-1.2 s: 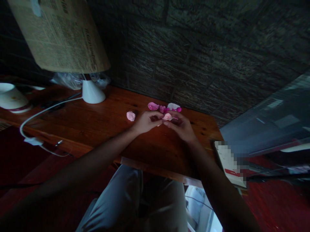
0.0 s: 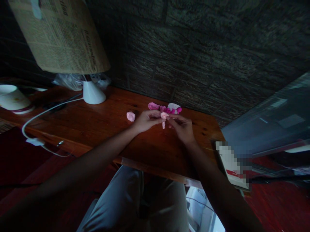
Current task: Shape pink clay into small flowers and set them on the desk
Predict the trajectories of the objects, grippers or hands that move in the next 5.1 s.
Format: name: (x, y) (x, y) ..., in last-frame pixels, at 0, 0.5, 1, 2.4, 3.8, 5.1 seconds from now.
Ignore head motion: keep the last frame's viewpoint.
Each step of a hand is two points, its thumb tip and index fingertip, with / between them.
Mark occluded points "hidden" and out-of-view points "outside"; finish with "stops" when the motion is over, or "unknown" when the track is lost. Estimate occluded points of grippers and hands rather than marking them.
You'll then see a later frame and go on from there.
pink clay flower with stem: (164, 119) (163, 117) (162, 116) (166, 118) (163, 127) (163, 127)
light pink clay lump: (131, 117) (131, 117) (131, 117) (131, 117) (166, 112) (165, 116)
left hand: (166, 121)/(165, 119) (165, 120)/(164, 117) (166, 119)/(164, 119) (158, 113)/(157, 106) (167, 115)/(169, 110) (167, 121)/(169, 117)

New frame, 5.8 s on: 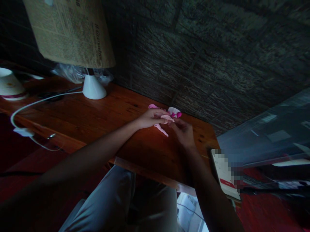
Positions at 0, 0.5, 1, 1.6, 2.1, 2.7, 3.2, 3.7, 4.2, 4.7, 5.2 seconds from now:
light pink clay lump: (166, 118) (161, 123) (143, 111) (139, 110) (136, 110) stops
small pink clay piece: hidden hidden (176, 118) (169, 119) (168, 121) (168, 122) (169, 118) (169, 121) (166, 123) (169, 125) (171, 127)
left hand: (167, 123)/(171, 118) (161, 123)/(165, 123) (150, 109)/(147, 113) (162, 118)/(165, 110) (167, 123)/(170, 119) (170, 127)/(175, 119) (171, 118)/(167, 123) (171, 118)/(167, 126) (169, 121)/(169, 121) (173, 126)/(172, 122) (171, 133)/(176, 122)
right hand: (168, 122)/(168, 119) (170, 124)/(170, 128) (179, 118)/(173, 116) (171, 123)/(168, 122) (173, 120)/(168, 122) (169, 121)/(166, 126) (170, 122)/(168, 117) (169, 124)/(167, 119) (168, 124)/(168, 122) (173, 123)/(166, 123) (171, 125)/(170, 122)

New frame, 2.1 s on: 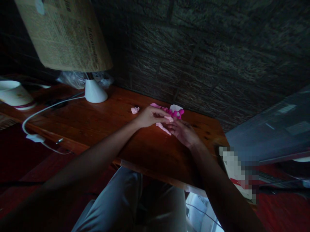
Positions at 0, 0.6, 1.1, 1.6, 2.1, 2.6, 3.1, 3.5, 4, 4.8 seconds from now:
small pink clay piece: (169, 119) (169, 120) (169, 116) (169, 119) (166, 122) (169, 123) (172, 125) (170, 123) stops
left hand: (168, 122)/(170, 117) (171, 125)/(176, 116) (171, 116)/(167, 121) (171, 115)/(167, 124) (169, 119)/(170, 119) (174, 124)/(173, 120) (173, 131)/(178, 119) (174, 127)/(176, 119) (172, 128)/(178, 116) (172, 130)/(174, 122)
right hand: (173, 117)/(169, 120) (170, 119)/(168, 125) (171, 120)/(169, 115) (169, 123)/(167, 117) (168, 122)/(168, 120) (173, 121)/(167, 121) (171, 123)/(171, 120) (171, 121)/(169, 118) (172, 122)/(171, 121) (167, 124)/(166, 123)

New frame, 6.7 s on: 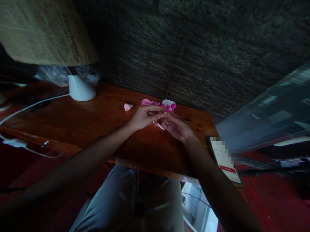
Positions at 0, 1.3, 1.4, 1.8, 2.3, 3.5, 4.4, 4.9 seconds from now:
small pink clay piece: (165, 113) (163, 117) (163, 118) (163, 117) (162, 121) (164, 114) (162, 112) (161, 115)
left hand: (165, 116)/(167, 110) (166, 122)/(168, 113) (166, 123)/(168, 116) (165, 119)/(165, 121) (166, 126)/(170, 113) (166, 117)/(170, 116) (165, 112)/(164, 118) (165, 113)/(159, 121)
right hand: (165, 114)/(165, 113) (162, 115)/(160, 117) (162, 117)/(159, 118) (166, 113)/(160, 118) (162, 118)/(161, 117) (165, 115)/(165, 109) (162, 115)/(163, 110) (162, 114)/(161, 125)

